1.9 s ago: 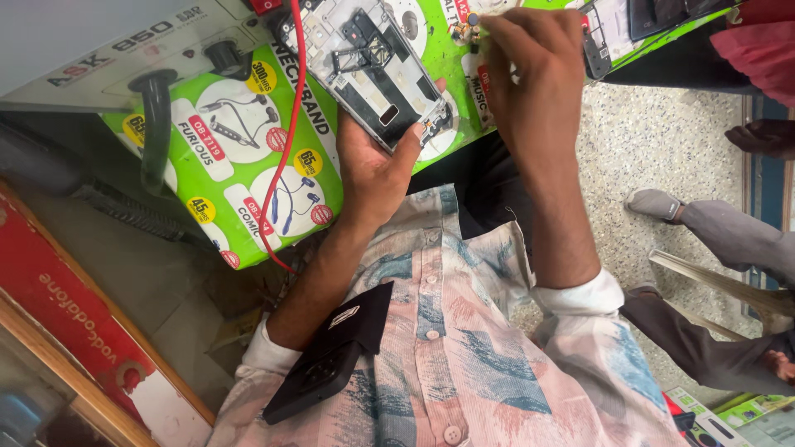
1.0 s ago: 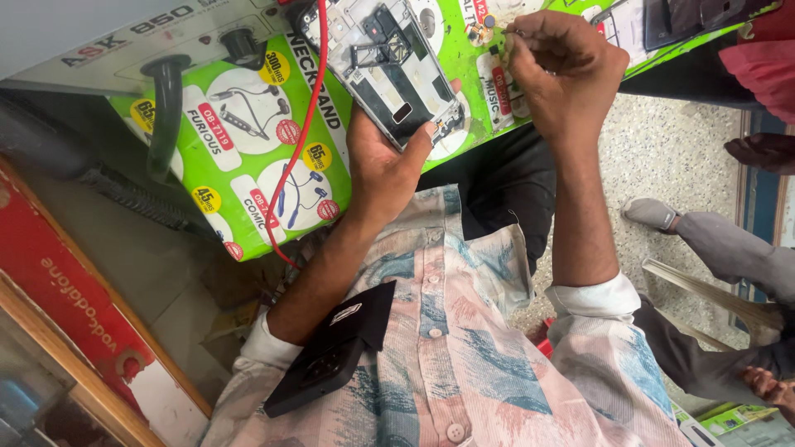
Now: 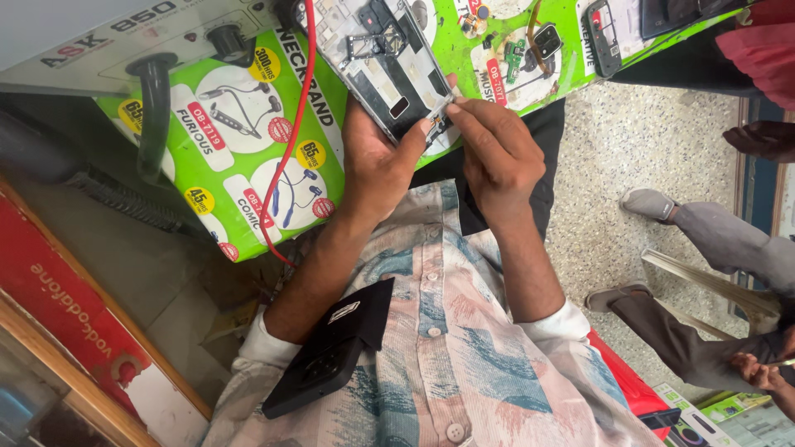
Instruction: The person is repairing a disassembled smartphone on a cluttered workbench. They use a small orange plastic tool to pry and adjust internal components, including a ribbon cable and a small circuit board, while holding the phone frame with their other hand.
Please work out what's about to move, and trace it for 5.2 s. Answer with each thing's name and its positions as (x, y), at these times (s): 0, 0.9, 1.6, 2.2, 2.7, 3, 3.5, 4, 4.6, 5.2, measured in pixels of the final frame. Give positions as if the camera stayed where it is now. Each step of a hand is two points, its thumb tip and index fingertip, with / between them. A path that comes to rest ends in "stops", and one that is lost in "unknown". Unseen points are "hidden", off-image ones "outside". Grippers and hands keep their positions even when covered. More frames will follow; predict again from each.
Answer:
disassembled smartphone frame: (380, 58) (399, 69) (419, 73) (415, 79) (413, 75) (419, 60) (420, 63) (421, 65) (428, 72) (429, 71)
small green circuit board: (514, 58) (514, 58) (514, 58) (514, 58) (514, 58) (525, 61) (475, 138) (452, 125) (451, 134) (453, 137)
black plastic motherboard cover: (376, 40) (396, 44) (423, 46) (474, 6) hidden hidden hidden hidden hidden hidden
left hand: (428, 121)/(415, 75) (429, 135)/(417, 73) (436, 148)/(425, 73) (429, 147)/(416, 69) (422, 141)/(409, 53) (429, 123)/(409, 43) (440, 130)/(399, 41) (433, 126)/(399, 49) (439, 144)/(405, 49) (448, 138)/(391, 56)
right hand: (468, 124)/(460, 108) (465, 138)/(479, 123) (475, 110)/(498, 72) (491, 43)/(497, 21) (590, 8)/(595, 8) (513, 85)/(539, 41) (495, 133)/(502, 123) (467, 129)/(477, 115) (471, 132)/(481, 113) (467, 134)/(476, 117)

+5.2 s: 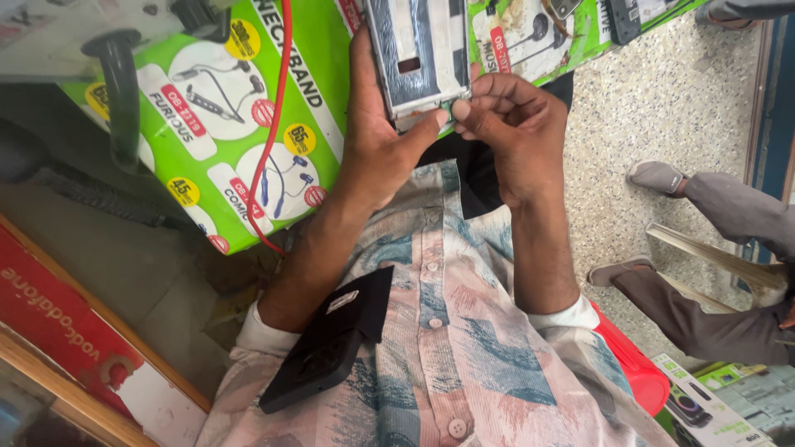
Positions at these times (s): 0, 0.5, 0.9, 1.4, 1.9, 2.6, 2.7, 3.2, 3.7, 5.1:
disassembled smartphone frame: (419, 40) (423, 42) (414, 30) (416, 31) (419, 30) (436, 41) (436, 42) (431, 40) (404, 38) (496, 49)
small green circuit board: (447, 113) (450, 120) (455, 113) (456, 110) hidden hidden hidden (472, 104) (456, 95) (440, 104)
orange ribbon cable: (554, 19) (554, 19) (554, 19) (604, 32) (450, 37) (521, 48) (522, 45) (522, 43) (531, 52) (569, 114)
left hand: (442, 115)/(376, 24) (442, 113)/(378, 28) (438, 111)/(390, 43) (440, 106)/(382, 29) (439, 105)/(382, 34) (448, 108)/(400, 33) (448, 108)/(404, 35) (451, 104)/(398, 28) (437, 99)/(372, 34) (457, 105)/(417, 27)
right hand: (462, 109)/(472, 90) (459, 108)/(467, 97) (553, 44)/(576, 29) (584, 62)/(573, 56) (464, 109)/(463, 75) (509, 76)/(495, 77) (517, 71)/(498, 72) (538, 55)/(513, 61) (616, 60)/(607, 60) (535, 107)/(555, 84)

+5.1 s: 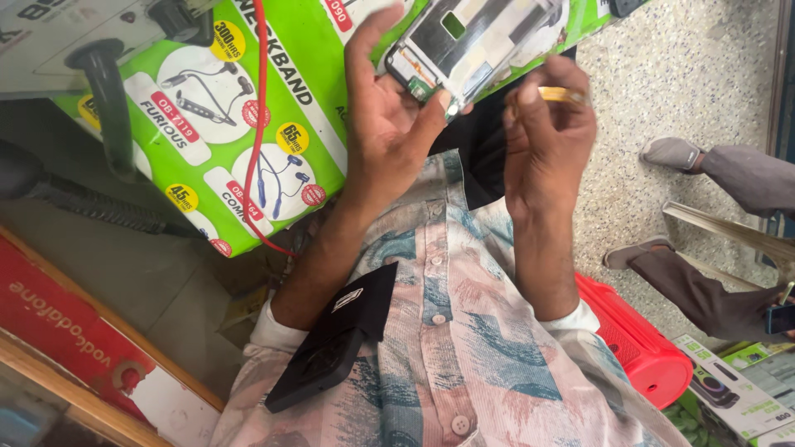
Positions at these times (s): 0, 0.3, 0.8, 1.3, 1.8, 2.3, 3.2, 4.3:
disassembled smartphone frame: (484, 30) (508, 35) (513, 37) (512, 36) (516, 34) (518, 32) (514, 38) (504, 38)
small green circuit board: (425, 91) (428, 88) (440, 95) (441, 96) (438, 96) (437, 99) (436, 104) (413, 122)
orange ribbon cable: (559, 94) (503, 102) (505, 88) (511, 88) (513, 95) (506, 89) (503, 95) (461, 107)
left hand: (447, 91)/(399, 11) (441, 88)/(419, 35) (455, 99)/(466, 75) (451, 98)/(464, 74) (456, 108)/(463, 78) (462, 103)/(435, 82) (455, 109)/(434, 37) (410, 105)/(385, 44)
right hand: (531, 89)/(552, 63) (493, 102)/(535, 74) (485, 88)/(548, 65) (485, 85)/(550, 61) (484, 90)/(544, 71) (464, 107)/(531, 64) (465, 111)/(515, 51) (472, 148)/(501, 67)

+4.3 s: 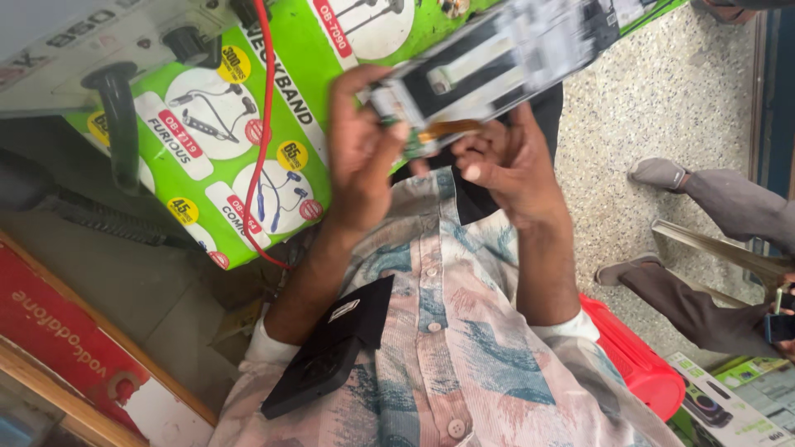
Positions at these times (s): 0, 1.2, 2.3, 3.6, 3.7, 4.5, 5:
disassembled smartphone frame: (491, 65) (390, 163) (386, 156) (383, 165) (384, 165) (484, 106) (399, 13)
small green circuit board: (407, 140) (382, 95) (368, 86) (360, 111) (358, 112) (441, 187) (421, 126)
orange ribbon cable: (452, 127) (376, 173) (373, 153) (375, 188) (369, 190) (484, 161) (442, 93)
small black speaker module: hidden hidden hidden (408, 103) (408, 106) (412, 164) (382, 124)
left hand: (404, 125)/(381, 70) (391, 106)/(383, 76) (382, 91)/(379, 59) (390, 113)/(380, 89) (388, 113)/(379, 90) (419, 165)/(420, 127) (393, 122)/(369, 110)
right hand: (464, 164)/(489, 90) (448, 22)/outside outside/(508, 13) (415, 118)/(414, 102) (413, 121)/(411, 107) (503, 81)/(572, 10) (433, 138)/(442, 81)

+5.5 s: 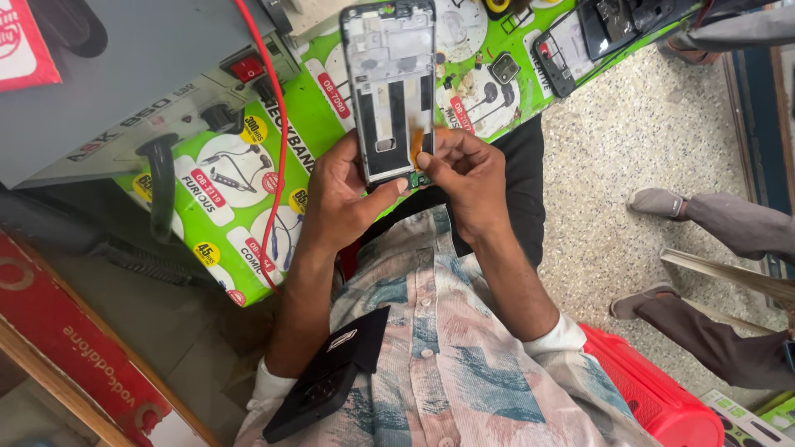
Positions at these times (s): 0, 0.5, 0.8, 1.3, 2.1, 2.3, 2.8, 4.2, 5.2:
disassembled smartphone frame: (394, 97) (403, 126) (409, 132) (387, 125) (385, 111) (374, 112) (367, 106) (398, 130) (424, 148)
small green circuit board: (416, 180) (401, 211) (402, 218) (399, 210) (401, 193) (401, 190) (401, 181) (395, 210) (397, 218)
orange ribbon cable: (417, 143) (412, 162) (414, 168) (410, 186) (406, 150) (402, 148) (396, 142) (404, 176) (417, 188)
small black speaker module: (383, 185) hidden hidden hidden hidden (374, 196) (372, 190) (373, 208) hidden
left hand: (401, 181)/(391, 152) (386, 199)/(395, 169) (379, 208)/(395, 173) (374, 203)/(377, 173) (388, 187)/(374, 102) (384, 183)/(368, 93) (382, 176)/(362, 88) (380, 199)/(364, 91) (383, 208)/(395, 125)
right hand: (422, 159)/(428, 149) (413, 154)/(425, 145) (425, 140)/(425, 161) (564, 93)/(577, 34) (403, 173)/(414, 111) (407, 170)/(420, 113) (591, 418)/(606, 421) (476, 99)/(471, 82) (490, 90)/(492, 73)

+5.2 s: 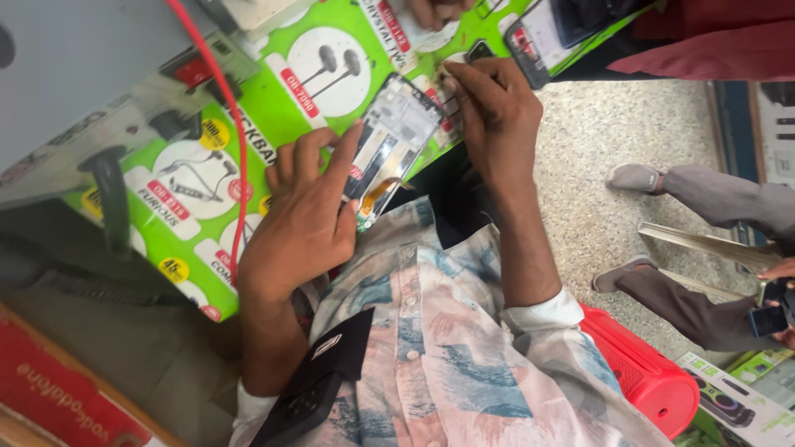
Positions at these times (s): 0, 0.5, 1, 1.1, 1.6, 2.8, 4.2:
left hand: (349, 211)/(354, 124) (354, 217)/(365, 148) stops
right hand: (452, 83)/(452, 65) (453, 71)/(454, 54) (415, 109)/(433, 73) (412, 109)/(432, 74) (407, 105)/(424, 75) (434, 114)/(437, 86) (422, 68)/(436, 48)

